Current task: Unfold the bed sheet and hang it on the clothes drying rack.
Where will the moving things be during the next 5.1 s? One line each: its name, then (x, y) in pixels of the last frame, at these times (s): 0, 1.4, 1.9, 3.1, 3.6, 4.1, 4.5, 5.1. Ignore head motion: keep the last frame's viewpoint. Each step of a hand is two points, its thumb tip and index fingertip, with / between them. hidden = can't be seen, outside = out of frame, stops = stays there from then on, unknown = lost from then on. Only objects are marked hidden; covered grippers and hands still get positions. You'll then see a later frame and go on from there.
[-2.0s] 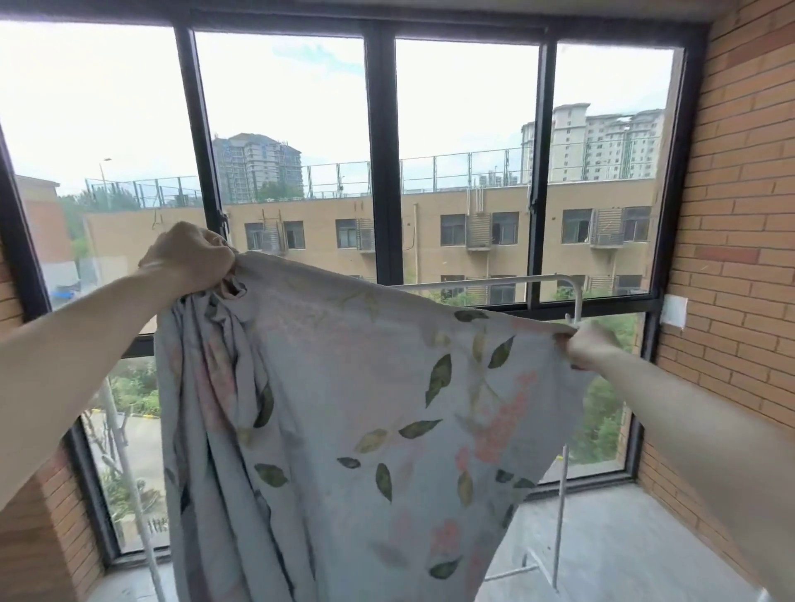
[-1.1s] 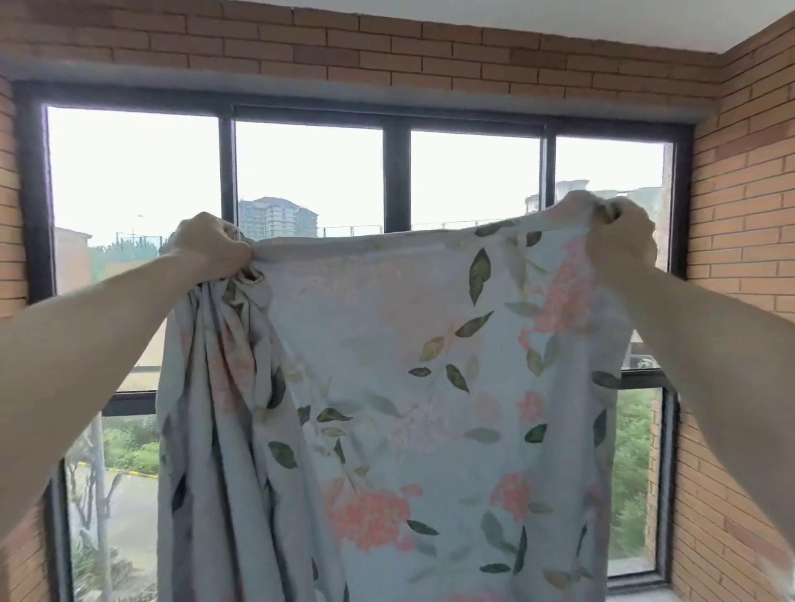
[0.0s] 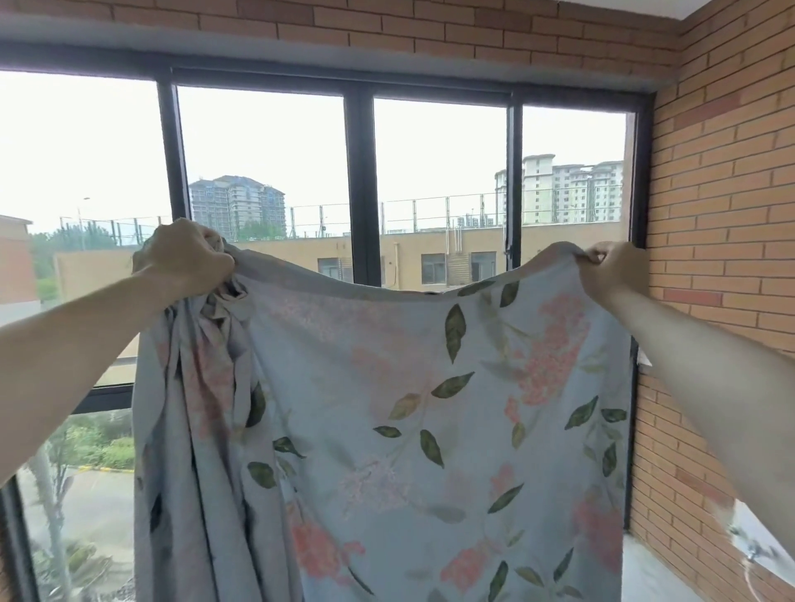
pale blue floral bed sheet: (385, 434) (474, 313) (453, 288) (438, 326) (443, 354) (447, 382) (452, 387) (450, 380)
left hand: (209, 269)/(220, 268) (390, 198)/(394, 203) (399, 187)/(389, 194) (387, 252)/(380, 251) unknown
right hand: (584, 255)/(593, 274) (556, 228)/(583, 192) (531, 208)/(556, 174) (492, 272)/(502, 253) unknown

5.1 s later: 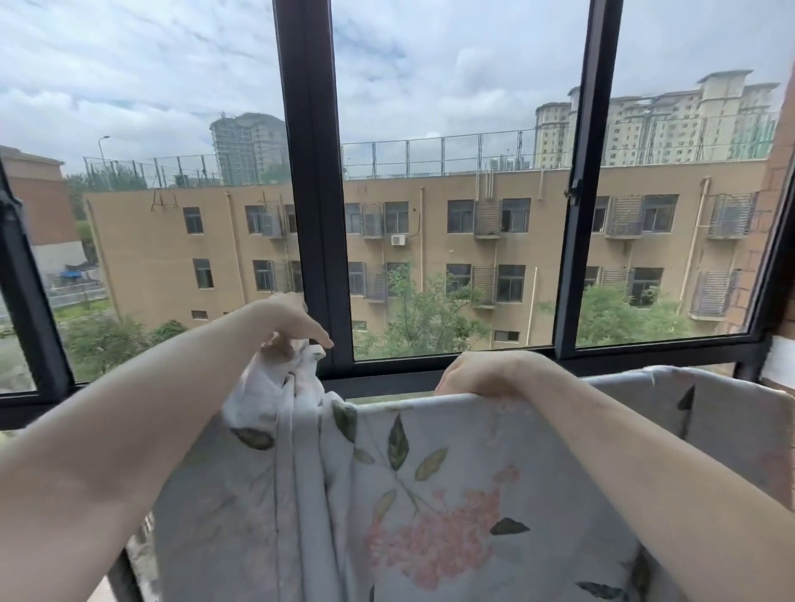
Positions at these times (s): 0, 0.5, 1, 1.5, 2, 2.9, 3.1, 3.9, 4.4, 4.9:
pale blue floral bed sheet: (435, 503) (454, 532) (357, 561) (235, 576) outside outside outside outside outside outside
left hand: (338, 344)/(305, 327) (287, 448)/(265, 448) (22, 387)/(65, 398) outside outside outside outside outside outside outside
right hand: (435, 409)/(437, 411) (447, 399)/(444, 406) (460, 399)/(465, 401) (434, 364)/(421, 369) (39, 428)/(105, 471) (101, 415)/(153, 459) (89, 420)/(137, 462) (75, 430)/(141, 460) (81, 424)/(106, 470) outside

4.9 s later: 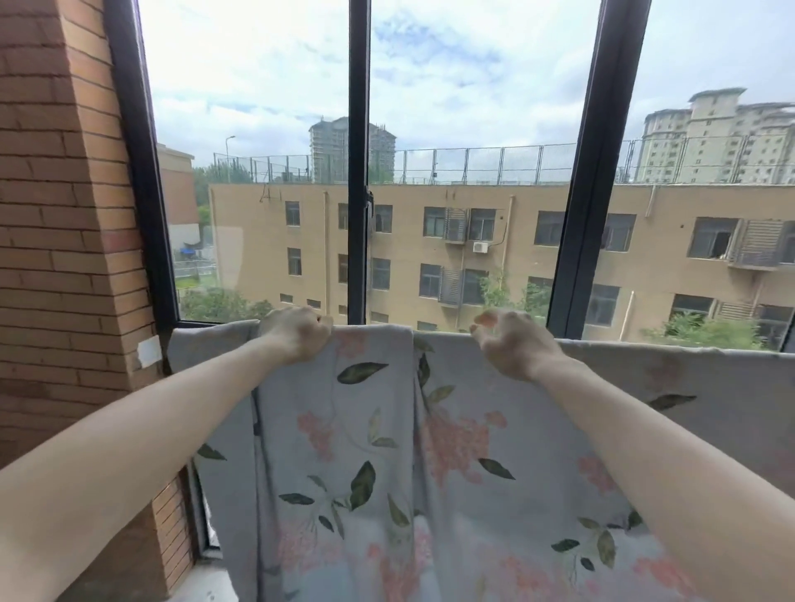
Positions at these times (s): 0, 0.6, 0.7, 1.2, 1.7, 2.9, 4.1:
pale blue floral bed sheet: (466, 472) (437, 472) (438, 477) (428, 473) (363, 411) (350, 432) (304, 422)
left hand: (325, 314)/(316, 340) (252, 384)/(175, 371) (246, 385)/(201, 390) (199, 328)/(205, 335) (193, 180)/(197, 182) (275, 305)/(278, 317) (203, 262)/(204, 281)
right hand: (475, 326)/(476, 323) (400, 329)/(410, 343) (399, 326)/(412, 347) (402, 326)/(415, 348) (440, 257)/(434, 277) (403, 318)/(411, 331) (331, 295)/(341, 308)

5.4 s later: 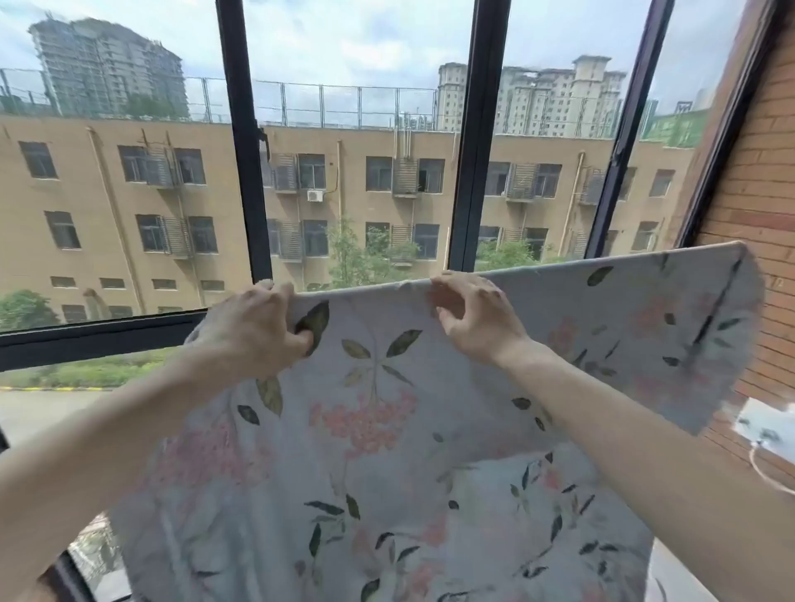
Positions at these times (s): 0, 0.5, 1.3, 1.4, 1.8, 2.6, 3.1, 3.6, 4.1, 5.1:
pale blue floral bed sheet: (422, 434) (518, 427) (606, 383) (608, 378) (651, 343) (641, 357) (671, 336) (703, 320) (747, 298) (762, 291)
white metal clothes drying rack: (422, 434) (482, 427) (537, 391) (537, 387) (566, 366) (531, 388) (577, 364) (604, 353) (627, 342) (670, 340)
left hand: (311, 327)/(288, 311) (493, 317)/(473, 287) (529, 296)/(510, 294) (536, 292)/(517, 294) (542, 284)/(526, 283) (612, 296)/(593, 269) (585, 290)/(571, 279) (637, 277)/(609, 267) (705, 273)/(701, 258) (700, 266)/(706, 258)
right hand: (441, 310)/(432, 282) (640, 348)/(634, 315) outside/(789, 309) (774, 322)/(765, 296) (699, 277)/(690, 251) (643, 257)/(631, 267) (691, 263)/(683, 260) (721, 257)/(709, 256) (751, 258)/(732, 236) (760, 248)/(749, 255)

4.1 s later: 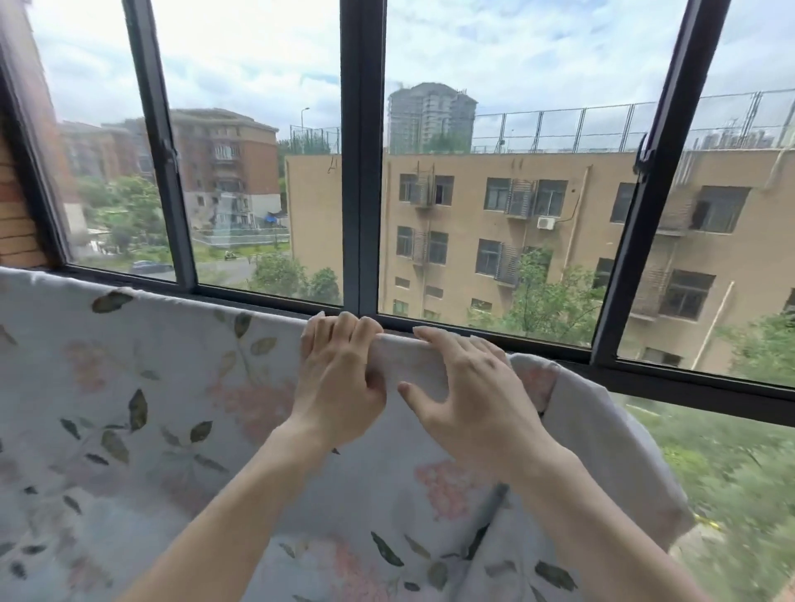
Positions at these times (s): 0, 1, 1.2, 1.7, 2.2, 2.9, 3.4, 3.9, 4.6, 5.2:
pale blue floral bed sheet: (248, 434) (445, 458) (456, 458) (474, 472) (505, 409) (418, 504) (375, 590) (386, 590) (330, 539) outside
white metal clothes drying rack: (248, 434) (409, 465) (449, 460) (485, 468) (573, 437) outside outside outside outside outside
left hand: (367, 377)/(374, 346) (371, 362)/(371, 348) (378, 366)/(379, 348) (394, 385)/(392, 334) (621, 403)/(569, 399) (564, 507)/(562, 516) outside outside outside outside
right hand: (404, 376)/(419, 317) (550, 378)/(532, 387) (572, 374)/(551, 386) (604, 379)/(567, 389) (598, 451)/(586, 446) (596, 565)/(562, 552) outside outside/(504, 559) (507, 530)/(504, 524) (558, 572)/(556, 541)

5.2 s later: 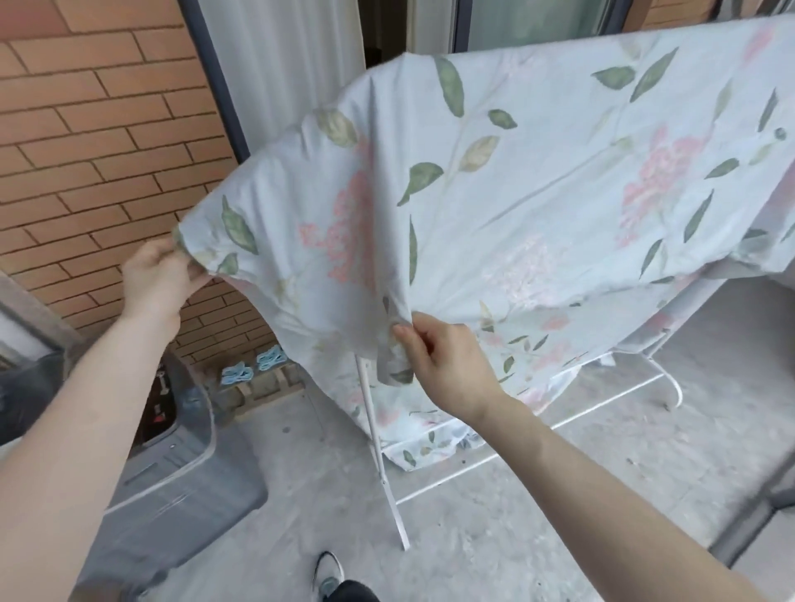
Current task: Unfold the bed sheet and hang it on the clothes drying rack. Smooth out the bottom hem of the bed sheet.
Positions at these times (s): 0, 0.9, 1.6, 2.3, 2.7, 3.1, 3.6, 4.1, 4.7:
pale blue floral bed sheet: (497, 223) (484, 229) (448, 237) (467, 223) (476, 212) (509, 197) (508, 195) (524, 222) (489, 217)
left hand: (199, 248)/(195, 240) (272, 343)/(272, 360) (306, 392)/(289, 409) (403, 394)/(364, 386) (519, 368)/(493, 366) (498, 329)/(486, 338) (498, 331)/(491, 331) (537, 341)/(542, 345) (474, 376)/(474, 383)
right hand: (404, 324)/(420, 356) (437, 362)/(452, 382) (437, 383)/(443, 395) (523, 396)/(529, 395) (560, 347)/(561, 349) (583, 318)/(585, 322) (591, 300)/(596, 309) (586, 304)/(579, 313) (557, 312)/(568, 319)

